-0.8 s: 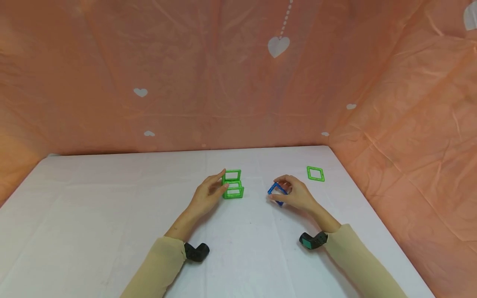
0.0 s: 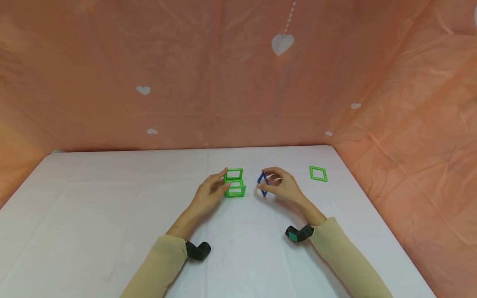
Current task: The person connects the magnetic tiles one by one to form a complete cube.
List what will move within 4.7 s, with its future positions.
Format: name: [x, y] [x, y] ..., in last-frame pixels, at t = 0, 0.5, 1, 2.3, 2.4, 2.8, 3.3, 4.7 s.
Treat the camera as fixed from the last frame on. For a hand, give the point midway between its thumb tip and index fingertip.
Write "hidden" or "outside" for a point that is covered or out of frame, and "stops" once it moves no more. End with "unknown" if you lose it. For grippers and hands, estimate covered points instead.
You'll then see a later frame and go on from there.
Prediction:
blue square magnetic tile: [263, 184] [256, 182] [250, 182] [245, 182] stops
right hand: [258, 179] [252, 176] [248, 178] [245, 176] [246, 176] [257, 176] [276, 174] [299, 171]

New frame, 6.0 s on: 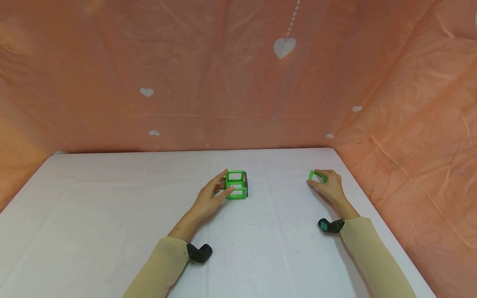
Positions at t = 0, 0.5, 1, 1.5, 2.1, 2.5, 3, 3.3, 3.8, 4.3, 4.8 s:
green square magnetic tile: [317, 177] [313, 178] [304, 176] [295, 175] [285, 175] [277, 174] [269, 174] [264, 174] [255, 173] [248, 174] [242, 176]
right hand: [310, 176] [305, 176] [296, 175] [287, 174] [275, 174] [268, 174] [259, 173] [254, 173] [245, 172] [239, 174] [232, 176]

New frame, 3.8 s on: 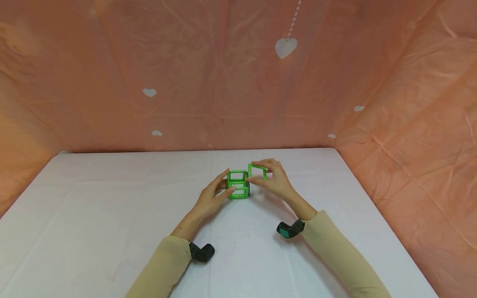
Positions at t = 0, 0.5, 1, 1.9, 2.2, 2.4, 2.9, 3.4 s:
green square magnetic tile: [257, 173] [250, 173] [244, 176] [239, 178] stops
right hand: [247, 172] [240, 173] [234, 175] [233, 176] [241, 173] stops

